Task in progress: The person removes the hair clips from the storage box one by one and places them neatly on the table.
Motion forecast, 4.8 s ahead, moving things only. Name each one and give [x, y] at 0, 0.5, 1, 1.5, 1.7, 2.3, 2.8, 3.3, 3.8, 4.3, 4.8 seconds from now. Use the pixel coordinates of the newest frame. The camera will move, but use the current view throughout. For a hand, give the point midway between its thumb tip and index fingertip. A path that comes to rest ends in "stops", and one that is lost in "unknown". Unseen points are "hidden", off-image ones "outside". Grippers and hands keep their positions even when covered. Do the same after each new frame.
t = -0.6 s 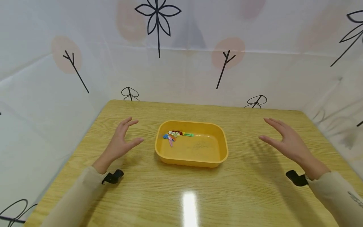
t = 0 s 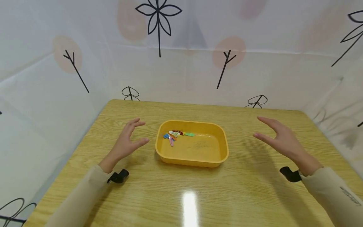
left hand: [151, 132] [157, 134] [163, 138] [167, 143] stops
right hand: [262, 126] [251, 125] [242, 123] [233, 120] [229, 117] [216, 112] [203, 113] [193, 121] [185, 128] [180, 136] [176, 142]

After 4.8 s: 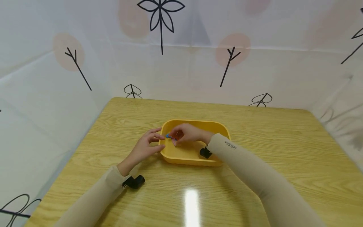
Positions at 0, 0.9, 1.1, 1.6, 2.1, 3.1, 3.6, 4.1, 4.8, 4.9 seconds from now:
pink hair clip: [174, 142] [172, 141] [172, 141] [171, 140] [170, 139] [172, 131] [175, 122] [184, 115] [203, 113] [207, 113]
right hand: [177, 141] [177, 141] [176, 142] [175, 143] [176, 142] [176, 131] [179, 122] [188, 116] [208, 114] [211, 114]

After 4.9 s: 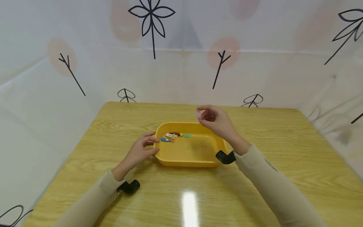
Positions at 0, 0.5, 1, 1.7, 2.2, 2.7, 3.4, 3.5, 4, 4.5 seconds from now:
pink hair clip: [199, 115] [216, 119] [227, 121] [234, 126] [235, 128] [235, 132] [234, 133] stops
right hand: [203, 116] [220, 119] [232, 120] [239, 124] [240, 127] [240, 130] [240, 132] stops

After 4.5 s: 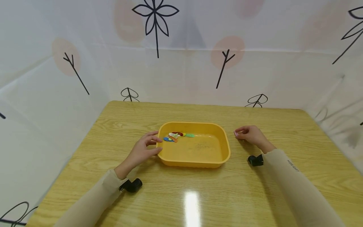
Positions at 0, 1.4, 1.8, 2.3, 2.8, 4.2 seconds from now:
right hand: [241, 134] [228, 114] [216, 114] [202, 120] [190, 130] [177, 141]

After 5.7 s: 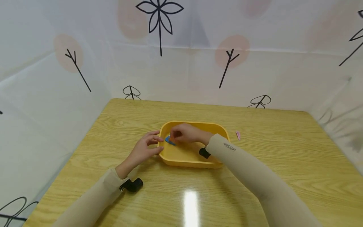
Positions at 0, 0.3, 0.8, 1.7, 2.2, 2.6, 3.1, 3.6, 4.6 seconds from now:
orange hair clip: [172, 138] [172, 134] [178, 128] [203, 119] [219, 119] [228, 120] [237, 123] [244, 126] [244, 132]
right hand: [177, 140] [176, 136] [183, 129] [208, 121] [223, 120] [233, 120] [242, 122] [249, 126] [250, 133]

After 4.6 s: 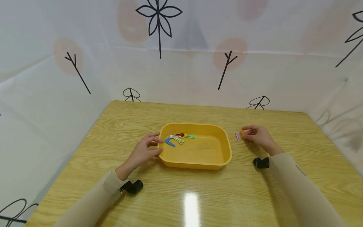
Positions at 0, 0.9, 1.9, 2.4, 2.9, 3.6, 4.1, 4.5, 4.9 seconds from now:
right hand: [249, 134] [248, 135] [248, 123] [239, 120] [227, 118] [208, 122] [194, 129] [187, 133] [181, 137]

